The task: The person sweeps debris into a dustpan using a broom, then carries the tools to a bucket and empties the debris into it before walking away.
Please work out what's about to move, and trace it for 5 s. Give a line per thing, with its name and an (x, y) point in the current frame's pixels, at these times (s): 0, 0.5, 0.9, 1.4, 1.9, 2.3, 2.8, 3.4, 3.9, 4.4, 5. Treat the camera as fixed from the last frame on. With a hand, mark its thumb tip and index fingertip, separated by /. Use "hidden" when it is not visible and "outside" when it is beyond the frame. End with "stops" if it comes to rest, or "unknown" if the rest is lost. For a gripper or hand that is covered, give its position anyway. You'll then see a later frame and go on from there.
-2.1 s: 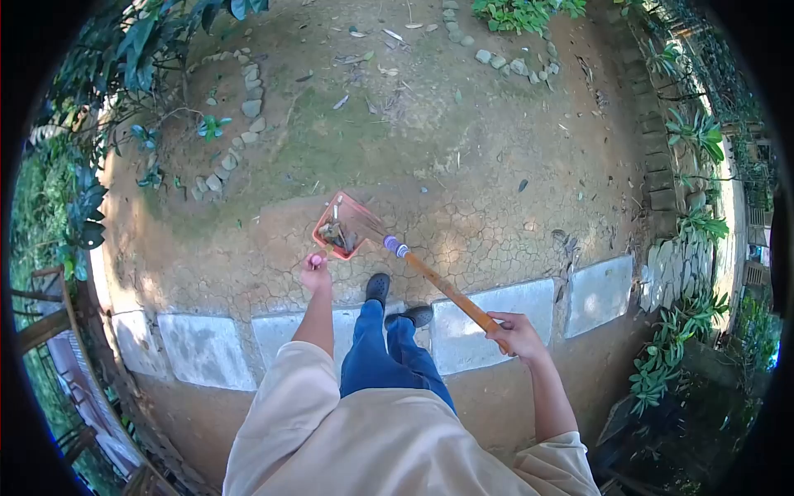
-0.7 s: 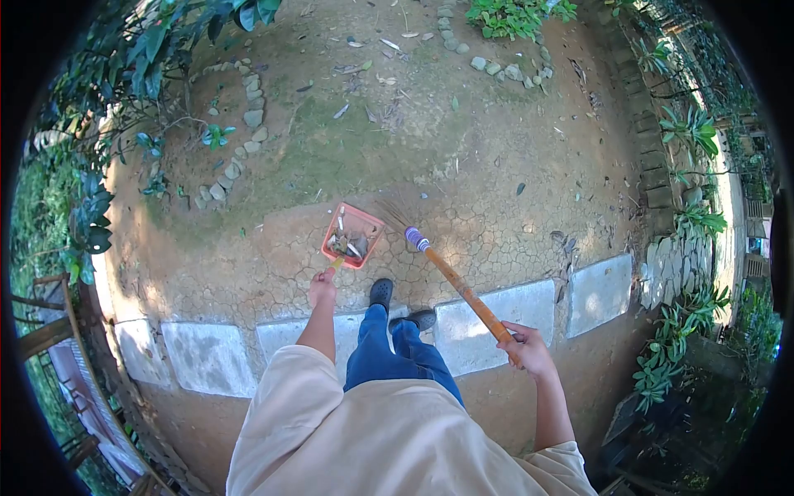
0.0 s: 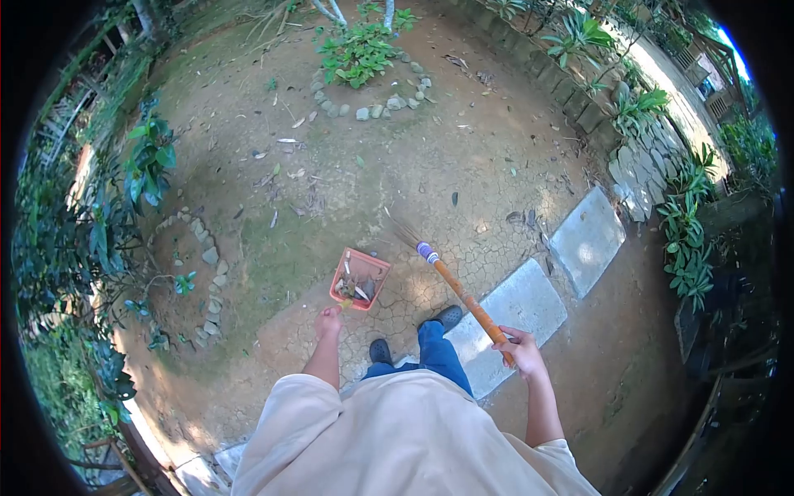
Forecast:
bamboo-handled broom: (449, 278) (530, 224) (543, 197) (535, 172) (521, 174) (523, 160) (496, 146) (505, 155) (509, 143) (508, 136) (516, 140)
orange long-handled dustpan: (359, 280) (429, 234) (455, 200) (450, 185) (452, 181) (450, 184) (431, 184) (423, 183) (430, 176) (443, 155) (445, 150)
left hand: (332, 310)/(335, 310) (392, 250)/(398, 255) (422, 213)/(423, 217) (434, 196)/(429, 200) (436, 188)/(427, 192) (430, 195)/(421, 199) (414, 197)/(408, 203) (408, 199)/(404, 205) (416, 191)/(408, 196) (431, 164)/(426, 171) (436, 157)/(428, 162)
right hand: (498, 348)/(499, 329) (562, 281)/(559, 271) (576, 249)/(573, 242) (563, 209)/(563, 208) (558, 202)/(555, 202) (566, 194)/(562, 192) (533, 173)/(529, 170) (555, 178)/(549, 177) (543, 171)/(541, 169) (537, 160)/(537, 159) (560, 163)/(558, 165)

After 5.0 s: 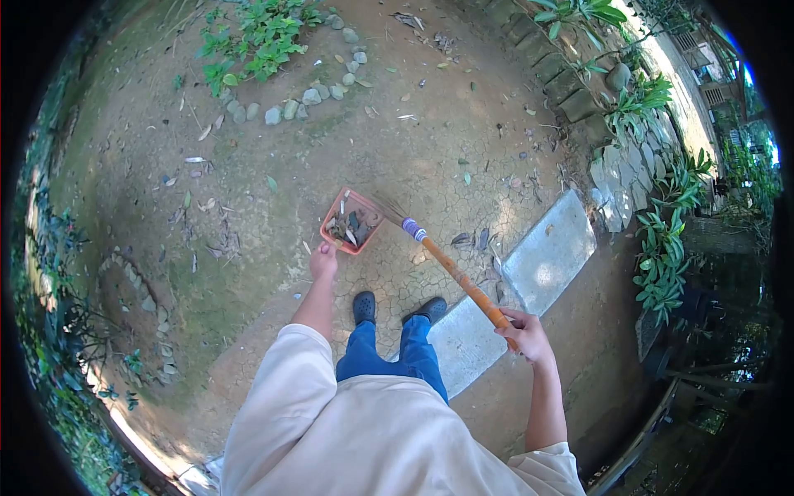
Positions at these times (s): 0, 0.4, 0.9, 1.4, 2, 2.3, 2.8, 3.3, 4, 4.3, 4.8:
bamboo-handled broom: (445, 260) (450, 262) (451, 253) (444, 274) (438, 263) (416, 278) (411, 303) (381, 330) (373, 378) (353, 350) (369, 381)
orange long-handled dustpan: (351, 223) (350, 226) (352, 232) (350, 232) (347, 255) (340, 276) (323, 330) (314, 356) (305, 362) (297, 360) (297, 359)
left hand: (334, 243)/(328, 244) (332, 252)/(325, 252) (343, 254)/(337, 253) (336, 258)/(328, 256) (326, 285)/(320, 283) (318, 311)/(314, 307) (317, 368)/(312, 364) (315, 381)/(314, 378) (304, 391)/(304, 389) (300, 389)/(298, 387) (305, 384)/(303, 381)
right hand: (500, 333)/(501, 313) (502, 338)/(504, 317) (486, 323)/(490, 304) (501, 345)/(501, 324) (493, 341)/(494, 319) (485, 337)/(483, 312) (485, 344)/(479, 318) (447, 366)/(444, 342) (454, 406)/(449, 382) (425, 384)/(422, 360) (450, 408)/(445, 384)

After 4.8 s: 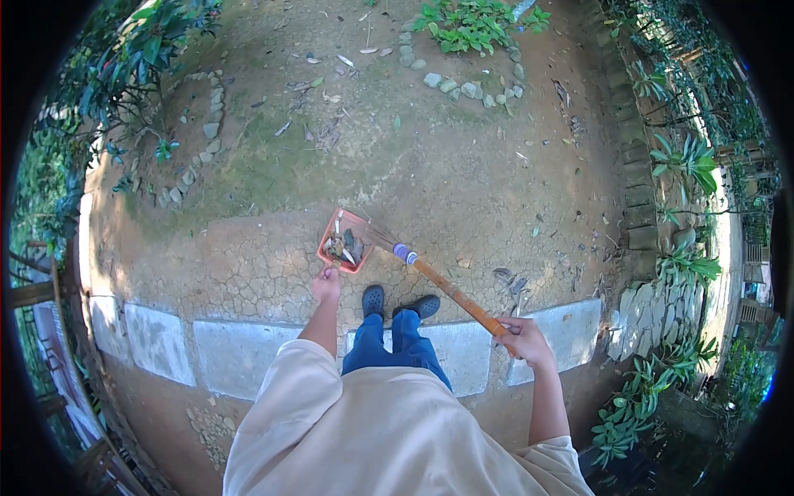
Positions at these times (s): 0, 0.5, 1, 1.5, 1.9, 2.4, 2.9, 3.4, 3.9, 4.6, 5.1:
bamboo-handled broom: (435, 278) (476, 264) (459, 266) (436, 295) (465, 278) (524, 297) (563, 292) (583, 292) (546, 302) (521, 285) (509, 292)
orange long-handled dustpan: (346, 242) (373, 242) (365, 254) (357, 250) (375, 247) (434, 244) (469, 248) (483, 240) (478, 218) (474, 217) (467, 212)
left hand: (335, 268)/(331, 266) (346, 270)/(342, 271) (335, 278)/(336, 277) (334, 277)/(328, 275) (347, 272)/(337, 270) (396, 257)/(387, 249) (422, 242)/(417, 235) (446, 219)/(440, 213) (459, 196)/(458, 191) (458, 199)/(458, 196) (454, 188)/(451, 182)
right hand: (497, 341)/(498, 320) (507, 345)/(511, 327) (492, 336)/(496, 320) (491, 357)/(490, 339) (500, 357)/(504, 338) (529, 346)/(529, 332) (556, 322)/(565, 313) (581, 317)/(586, 313) (532, 311)/(538, 313) (503, 319)/(510, 321) (485, 302)/(493, 304)

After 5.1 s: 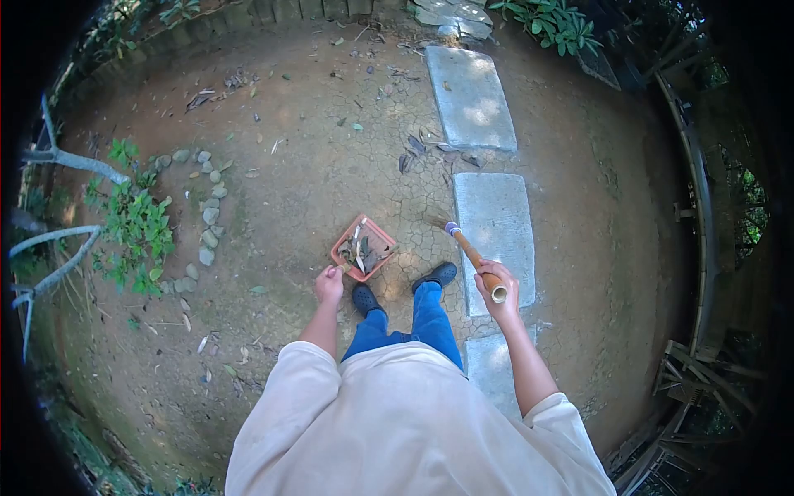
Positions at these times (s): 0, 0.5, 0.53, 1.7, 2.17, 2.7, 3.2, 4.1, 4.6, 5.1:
bamboo-handled broom: (468, 249) (450, 259) (452, 258) (445, 219) (489, 164) (495, 143) (511, 131) (465, 134) (451, 139) (432, 144)
orange long-handled dustpan: (362, 248) (353, 250) (353, 249) (348, 238) (361, 196) (393, 159) (400, 158) (383, 153) (360, 153) (357, 152)
left hand: (340, 267)/(331, 266) (334, 269)/(331, 269) (334, 269)/(331, 269) (326, 259)/(319, 257) (343, 215)/(336, 217) (372, 175)/(363, 176) (376, 169)/(364, 171) (360, 162)/(353, 164) (338, 164)/(331, 164) (332, 162)/(326, 163)
right hand: (478, 278)/(481, 272) (487, 287)/(489, 280) (490, 285)/(492, 278) (490, 251)/(494, 247) (516, 193)/(520, 190) (511, 171)/(513, 167) (535, 162)/(539, 158) (497, 168)/(502, 161) (459, 169)/(464, 162) (463, 177)/(468, 170)

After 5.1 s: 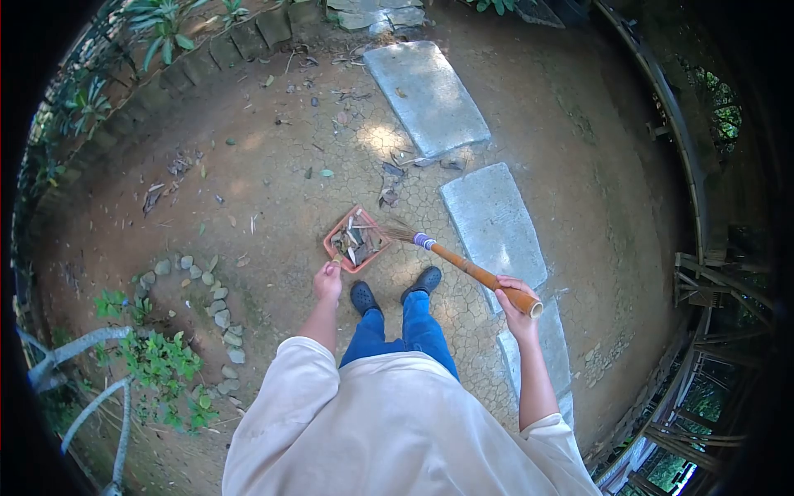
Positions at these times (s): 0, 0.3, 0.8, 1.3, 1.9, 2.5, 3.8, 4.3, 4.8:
bamboo-handled broom: (455, 259) (459, 242) (441, 224) (432, 249) (434, 229) (436, 238) (416, 235) (400, 195) (385, 200)
orange long-handled dustpan: (356, 241) (356, 238) (346, 236) (343, 236) (343, 237) (341, 236) (337, 241) (325, 231) (325, 231)
left hand: (337, 264)/(329, 262) (332, 262)/(323, 261) (334, 258)/(326, 257) (332, 263)/(322, 260) (331, 266)/(323, 263) (326, 265)/(318, 263) (316, 266)/(308, 266) (313, 258)/(306, 259) (312, 262)/(307, 266)
right hand: (496, 291)/(501, 284) (489, 277)/(492, 270) (461, 259)/(463, 250) (481, 277)/(484, 267) (449, 265)/(451, 258) (479, 273)/(481, 263) (463, 270)/(464, 261) (439, 226)/(439, 217) (416, 223)/(412, 211)

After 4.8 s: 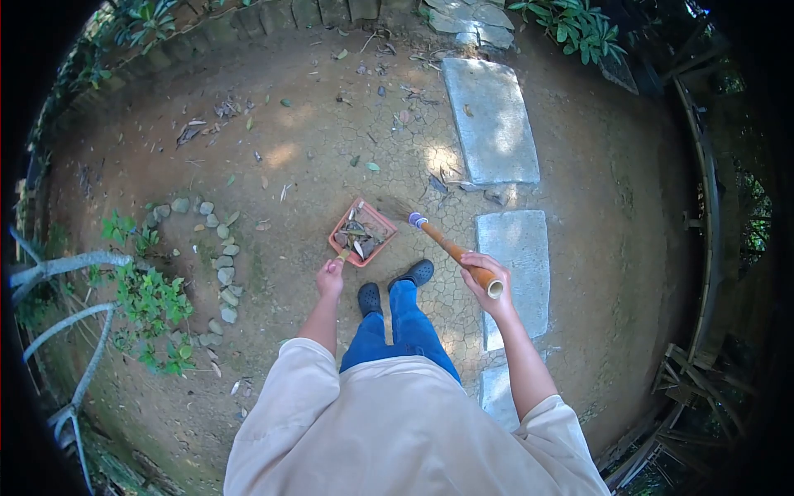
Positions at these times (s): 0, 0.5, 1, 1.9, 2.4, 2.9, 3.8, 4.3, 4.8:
bamboo-handled broom: (443, 241) (453, 245) (444, 251) (392, 164) (388, 172) (373, 141) (374, 142) (361, 182) (356, 167)
orange long-handled dustpan: (361, 233) (360, 237) (344, 239) (330, 208) (326, 214) (324, 215) (320, 213) (320, 222) (313, 230)
left hand: (339, 261)/(333, 261) (335, 263)/(327, 262) (318, 265)/(312, 262) (318, 242)/(313, 246) (312, 244)/(307, 247) (314, 243)/(308, 248) (310, 244)/(305, 250) (312, 253)/(305, 257) (300, 264)/(297, 268)
right hand: (464, 273)/(465, 262) (489, 286)/(493, 275) (478, 288)/(483, 277) (422, 196)/(419, 187) (442, 190)/(439, 179) (402, 166)/(401, 156) (424, 163)/(421, 151) (402, 196)/(398, 186) (408, 181)/(402, 169)

